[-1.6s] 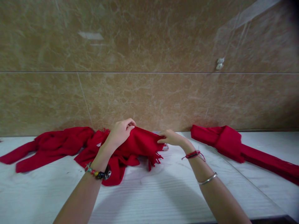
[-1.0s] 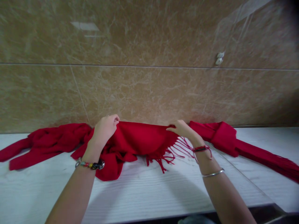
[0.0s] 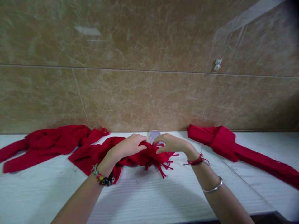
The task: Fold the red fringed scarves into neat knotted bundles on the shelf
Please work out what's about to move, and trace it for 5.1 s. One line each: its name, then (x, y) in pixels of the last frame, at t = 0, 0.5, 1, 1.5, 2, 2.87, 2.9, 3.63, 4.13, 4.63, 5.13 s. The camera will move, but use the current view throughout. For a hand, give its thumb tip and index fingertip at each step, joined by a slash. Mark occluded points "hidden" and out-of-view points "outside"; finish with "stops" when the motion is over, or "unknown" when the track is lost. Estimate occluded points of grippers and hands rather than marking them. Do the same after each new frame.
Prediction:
red fringed scarf: (131, 159) (131, 159) (131, 159) (132, 158) (131, 158) (136, 154) (136, 154) (143, 148) (159, 154) (160, 157) (157, 157)
left hand: (147, 146)/(147, 148) (144, 145)/(143, 147) (143, 142)/(142, 146) (143, 144)/(143, 147) (141, 140)/(142, 145) (138, 140)/(138, 143) (138, 139)/(139, 142) (126, 133)/(130, 132) unknown
right hand: (156, 153)/(152, 148) (161, 153)/(157, 149) (156, 145)/(155, 148) (152, 148)/(150, 149) (149, 146)/(147, 147) (158, 136)/(155, 136) (158, 137)/(155, 136) (173, 122)/(172, 123) (186, 119)/(185, 120) (161, 124)/(158, 126) (162, 126)/(159, 128)

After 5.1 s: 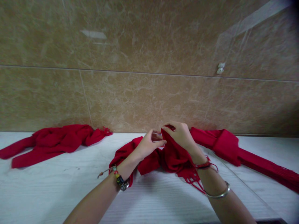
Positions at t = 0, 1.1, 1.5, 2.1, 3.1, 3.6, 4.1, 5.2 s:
red fringed scarf: (159, 158) (143, 152) (146, 138) (145, 147) (141, 157) (141, 156) (140, 158) (148, 160)
left hand: (163, 138)/(159, 135) (105, 125)/(106, 126) (100, 110)/(100, 109) (114, 124)/(114, 126) (140, 134)/(140, 136) (132, 128)/(132, 131) (135, 138)/(134, 142) (142, 138)/(143, 142)
right hand: (164, 127)/(162, 129) (172, 143)/(170, 141) (194, 114)/(200, 113) (187, 127)/(189, 119) (146, 140)/(143, 140) (153, 145)/(150, 140) (148, 146)/(145, 149) (158, 142)/(156, 143)

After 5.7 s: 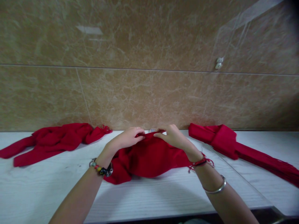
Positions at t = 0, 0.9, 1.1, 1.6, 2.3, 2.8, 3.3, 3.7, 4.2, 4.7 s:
red fringed scarf: (147, 157) (149, 158) (149, 156) (146, 160) (147, 155) (150, 160) (150, 162) stops
left hand: (145, 137)/(146, 139) (143, 138)/(146, 139) (139, 133)/(142, 133) (139, 129)/(142, 131) (140, 125)/(138, 128) (143, 131)/(144, 134) (141, 132)/(143, 137) (141, 134)/(142, 138) (139, 131)/(141, 134) (142, 136)/(146, 138)
right hand: (154, 135)/(153, 136) (165, 125)/(163, 126) (165, 121)/(163, 123) (148, 133)/(144, 129) (165, 122)/(163, 123) (155, 129)/(153, 131) (153, 131)/(150, 131) (152, 135)/(149, 131) (152, 134)/(149, 129) (155, 129)/(151, 131)

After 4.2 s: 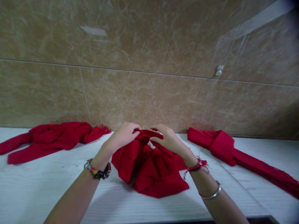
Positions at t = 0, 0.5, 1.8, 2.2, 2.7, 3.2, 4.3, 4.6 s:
red fringed scarf: (150, 164) (151, 164) (156, 164) (157, 161) (158, 165) stops
left hand: (139, 132)/(141, 136) (143, 137)/(146, 140) (144, 133)/(146, 135) (144, 140)/(144, 143) (145, 136)/(145, 139) (141, 129)/(142, 131) (140, 135)/(143, 137) (137, 127)/(140, 127)
right hand: (152, 136)/(150, 130) (155, 131)/(152, 133) (151, 136)/(149, 132) (161, 124)/(159, 125) (153, 133)/(149, 133) (157, 130)/(154, 127) (166, 123)/(164, 125) (154, 134)/(150, 131)

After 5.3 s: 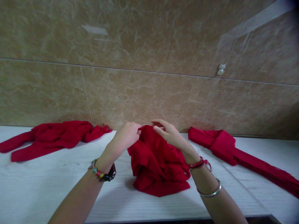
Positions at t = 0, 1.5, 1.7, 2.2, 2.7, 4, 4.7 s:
left hand: (139, 130)/(141, 133) (143, 143)/(146, 140) (141, 135)/(144, 130) (131, 148)/(134, 142) (145, 133)/(142, 134) (146, 132)/(144, 133) (138, 135)/(139, 137)
right hand: (151, 129)/(148, 125) (164, 120)/(162, 122) (168, 118)/(166, 120) (160, 128)/(158, 130) (161, 125)/(160, 126) (151, 133)/(148, 132) (154, 132)/(153, 133)

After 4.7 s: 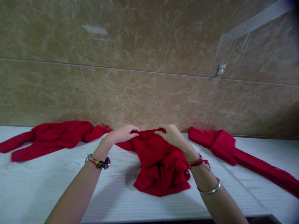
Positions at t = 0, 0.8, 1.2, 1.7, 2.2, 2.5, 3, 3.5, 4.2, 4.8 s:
red fringed scarf: (160, 162) (158, 165) (159, 166) (159, 170) (163, 166) (163, 166) (163, 166) (159, 160) (160, 165) (158, 161)
left hand: (139, 135)/(140, 137) (131, 135)/(133, 137) (132, 146)/(133, 149) (131, 151)/(132, 155) (134, 140)/(134, 142) (140, 148)/(141, 150) (137, 140)/(142, 136) (134, 140)/(136, 137) (119, 146)/(120, 150) (129, 137)/(128, 139)
right hand: (155, 132)/(153, 133) (142, 140)/(141, 137) (152, 141)/(149, 139) (153, 157)/(149, 155) (166, 147)/(162, 148) (173, 146)/(170, 146) (148, 135)/(143, 134) (153, 127)/(151, 129) (141, 142)/(140, 145) (145, 129)/(143, 131)

